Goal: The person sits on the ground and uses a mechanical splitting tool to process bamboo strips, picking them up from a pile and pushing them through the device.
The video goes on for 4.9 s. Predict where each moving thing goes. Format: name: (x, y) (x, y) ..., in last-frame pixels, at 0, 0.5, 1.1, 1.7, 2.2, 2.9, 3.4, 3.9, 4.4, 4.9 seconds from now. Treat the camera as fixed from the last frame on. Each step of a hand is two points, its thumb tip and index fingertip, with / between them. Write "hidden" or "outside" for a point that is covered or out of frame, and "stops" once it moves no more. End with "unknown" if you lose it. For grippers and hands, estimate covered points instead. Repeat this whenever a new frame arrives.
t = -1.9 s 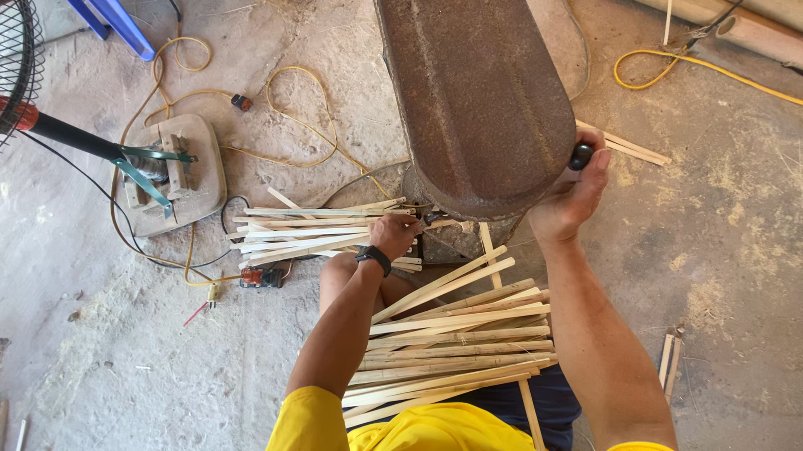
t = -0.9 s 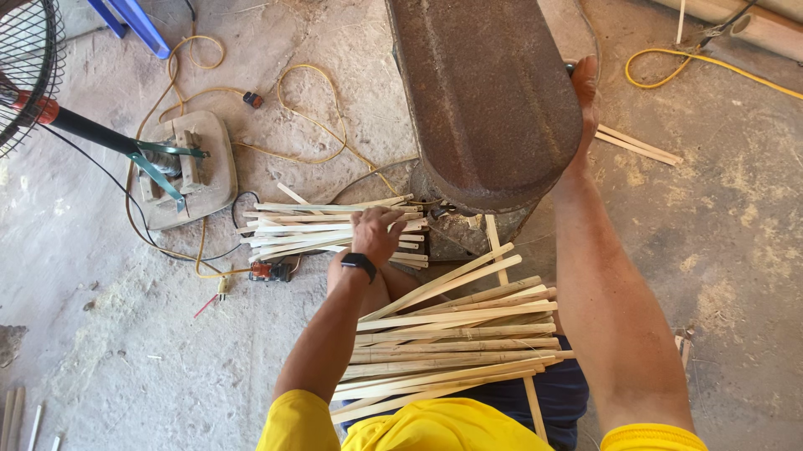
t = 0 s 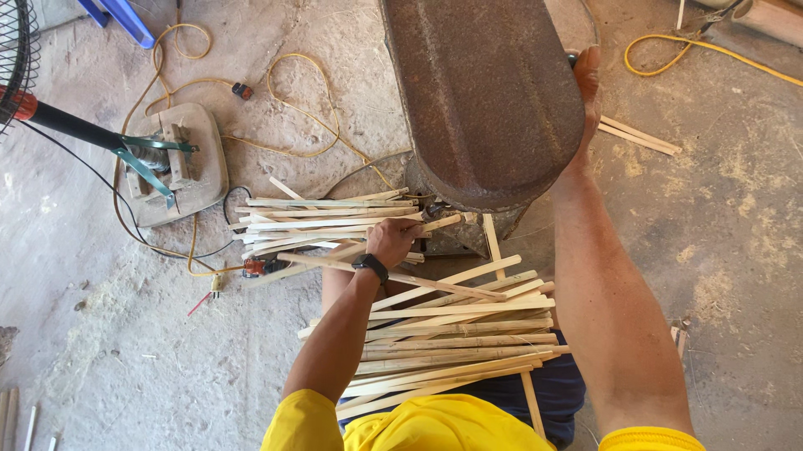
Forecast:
black lever knob: (571, 58) (570, 58) (570, 62) (586, 118) (585, 151) hidden hidden hidden hidden hidden
thin bamboo strip: (354, 251) (353, 238) (356, 236) (353, 234) (353, 233) (329, 226) (332, 230) (332, 230) hidden hidden
thin bamboo strip: (391, 276) (391, 276) (391, 276) (391, 276) (391, 276) (391, 276) (362, 244) (364, 250) (338, 238) (347, 230)
left hand: (420, 228)/(418, 226) (422, 216)/(419, 213) (422, 216)/(419, 213) (423, 216)/(419, 211) (423, 215)/(419, 210) (391, 212)/(388, 209) (421, 250)/(424, 234) (422, 243)/(426, 241) (413, 241)/(411, 236) (427, 215)/(424, 211)
right hand: (589, 54)/(538, 62) (592, 54)/(543, 59) (597, 58)/(548, 61) (621, 118)/(572, 104) (616, 150)/(572, 140) (568, 20)/(504, 38) (575, 34)/(511, 47) (590, 69)/(525, 71) (604, 54)/(542, 54) (581, 61)/(522, 64)

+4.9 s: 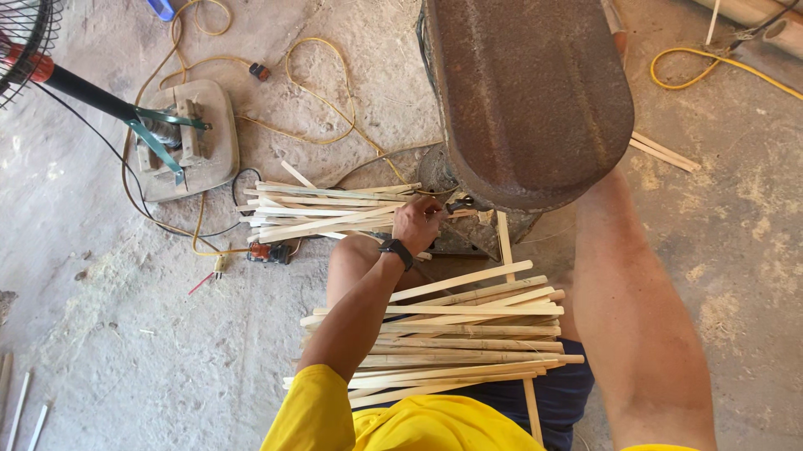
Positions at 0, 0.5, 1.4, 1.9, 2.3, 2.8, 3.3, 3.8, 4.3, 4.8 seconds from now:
black lever knob: hidden hidden (626, 111) (623, 125) (626, 148) (594, 81) (595, 79) (607, 80) (605, 92) (605, 88)
thin bamboo strip: (364, 223) (380, 226) (395, 233) (479, 224) (477, 216) (447, 211) hidden hidden hidden hidden
thin bamboo strip: (420, 291) (420, 291) (420, 291) (420, 291) (420, 291) (420, 291) (429, 279) (369, 222) (363, 221) (372, 218)
left hand: (441, 213)/(438, 209) (443, 216)/(437, 208) (446, 214)/(435, 200) (444, 206)/(431, 199) (442, 207)/(425, 198) (425, 212)/(419, 201) (483, 259)/(480, 251) (435, 216)/(427, 207) (437, 214)/(429, 212) (443, 211)/(438, 203)
right hand: (620, 64)/(556, 64) (620, 59)/(560, 56) (646, 113)/(604, 108) (646, 128)/(598, 118) (649, 150)/(601, 138) (625, 71)/(571, 90) (627, 70)/(571, 88) (638, 72)/(581, 95) (635, 87)/(584, 102) (638, 78)/(584, 88)

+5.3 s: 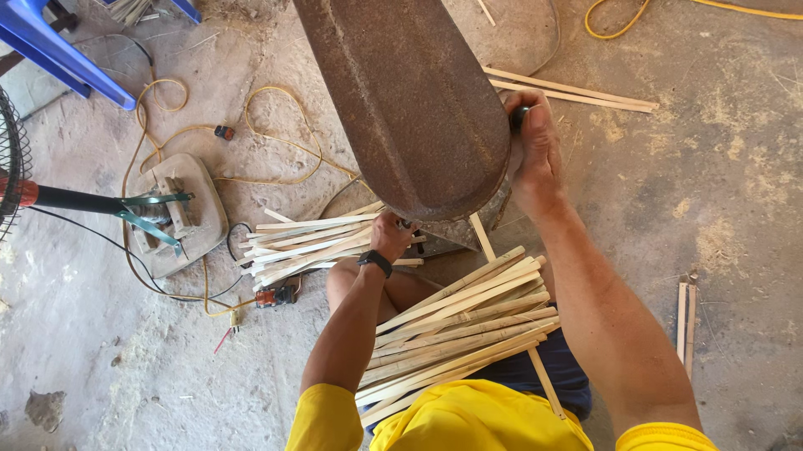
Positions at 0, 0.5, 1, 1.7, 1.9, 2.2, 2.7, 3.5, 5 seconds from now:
black lever knob: (519, 116) (532, 146) (489, 68) (491, 70) (488, 71) (489, 72) (497, 81) (530, 148) (481, 60)
thin bamboo strip: hidden hidden hidden (400, 279) (342, 256) (344, 248) (343, 247) (343, 247) hidden
left hand: (417, 223)/(411, 216) (415, 225)/(409, 218) (414, 230)/(404, 225) (446, 245)/(449, 241) (414, 227)/(401, 231) (409, 228)/(401, 228) (410, 223)/(403, 227) (411, 221)/(403, 223) (413, 238)/(412, 234)
right hand: (544, 115)/(505, 111) (554, 141)/(524, 135) (509, 51)/(480, 82) (511, 53)/(475, 79) (509, 55)/(474, 82) (510, 55)/(475, 84) (518, 67)/(483, 90) (547, 141)/(520, 137) (499, 51)/(461, 69)

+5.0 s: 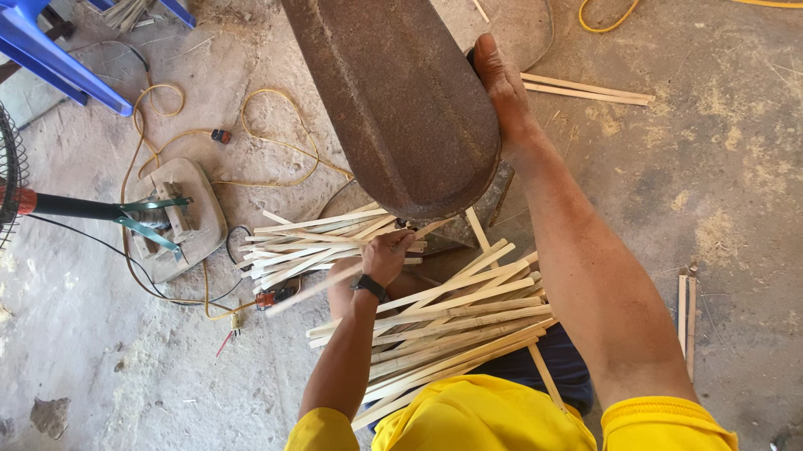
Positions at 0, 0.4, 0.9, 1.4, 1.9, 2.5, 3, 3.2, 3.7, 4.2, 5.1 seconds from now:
black lever knob: (472, 58) (472, 59) (501, 92) (514, 125) (517, 137) (475, 60) (475, 57) (475, 58) (476, 60) (486, 75) (484, 72)
thin bamboo strip: (360, 266) (344, 252) (342, 248) (344, 246) (343, 246) (331, 232) (342, 239) (342, 239) hidden hidden hidden
thin bamboo strip: (414, 298) (414, 298) (414, 298) (414, 298) (414, 298) (414, 298) (406, 295) (370, 278) (342, 252) stops
left hand: (411, 237)/(409, 233) (402, 227)/(397, 220) (403, 227)/(398, 221) (412, 220)/(402, 223) (413, 221)/(403, 222) (388, 224)/(381, 216) (455, 267)/(455, 265) (423, 238)/(421, 235) (409, 224)/(402, 222) stops
right hand: (489, 48)/(453, 67) (488, 48)/(455, 69) (522, 87)/(484, 93) (535, 119)/(502, 119) (535, 133)/(505, 131) (493, 47)/(458, 75) (496, 51)/(455, 68) (495, 51)/(458, 73) (495, 53)/(463, 83) (505, 64)/(469, 91) (504, 59)/(465, 89)

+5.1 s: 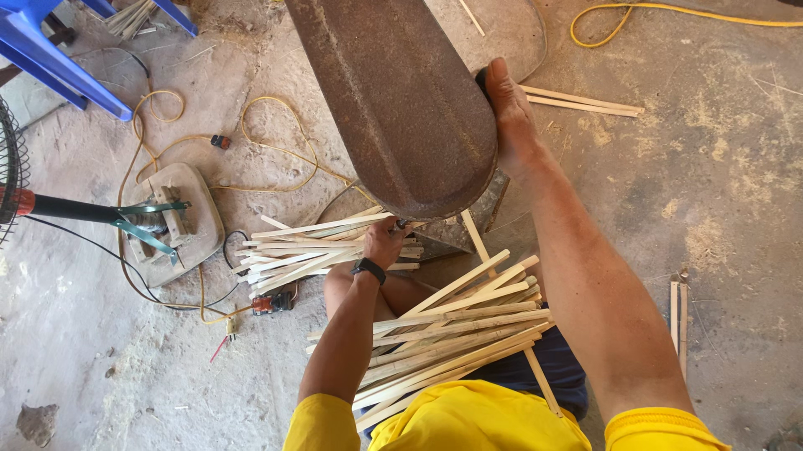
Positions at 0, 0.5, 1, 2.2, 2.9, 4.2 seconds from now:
black lever knob: (483, 78) (505, 113) (515, 137) (479, 61) (477, 62) (515, 126)
thin bamboo strip: (425, 303) (425, 303) (425, 303) (428, 302) (343, 264) (346, 250)
left hand: (409, 226)/(401, 226) (408, 226)/(402, 222) (409, 226)/(403, 220) (467, 285)/(462, 278) (405, 237)/(399, 235) (411, 227)/(401, 221)
right hand: (502, 66)/(465, 94) (528, 105)/(491, 107) (533, 138)/(501, 132) (494, 59)/(454, 72) (494, 62)/(457, 82) (533, 125)/(497, 120)

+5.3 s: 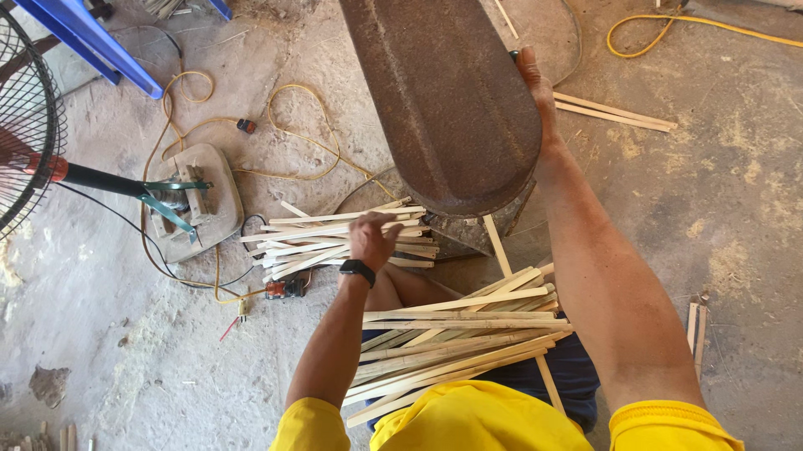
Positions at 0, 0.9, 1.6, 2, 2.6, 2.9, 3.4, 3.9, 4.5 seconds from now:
black lever knob: (513, 55) (515, 57) (519, 55) (516, 60) (545, 94) (548, 116) (554, 140) (516, 65) (517, 58)
thin bamboo strip: hidden (395, 272) (358, 266) (357, 256) (357, 250) (359, 249) (359, 249) (360, 249) hidden
thin bamboo strip: (437, 307) (394, 276) (398, 281) (398, 281) (398, 281) (398, 281) (398, 281) (398, 281) (392, 281)
left hand: (403, 226)/(400, 218) (435, 260)/(433, 249) (408, 248)/(410, 237) (416, 236)/(415, 228) (414, 231)/(416, 223) (421, 231)/(415, 223) (425, 228)/(418, 222) (425, 230)/(417, 223) (451, 252)/(454, 245)
right hand: (531, 57)/(491, 65) (529, 57)/(492, 64) (532, 56)/(493, 69) (531, 58)/(497, 70) (569, 95)/(513, 99) (570, 118)/(522, 111) (575, 144)/(533, 132) (534, 58)/(504, 71) (536, 60)/(497, 71)

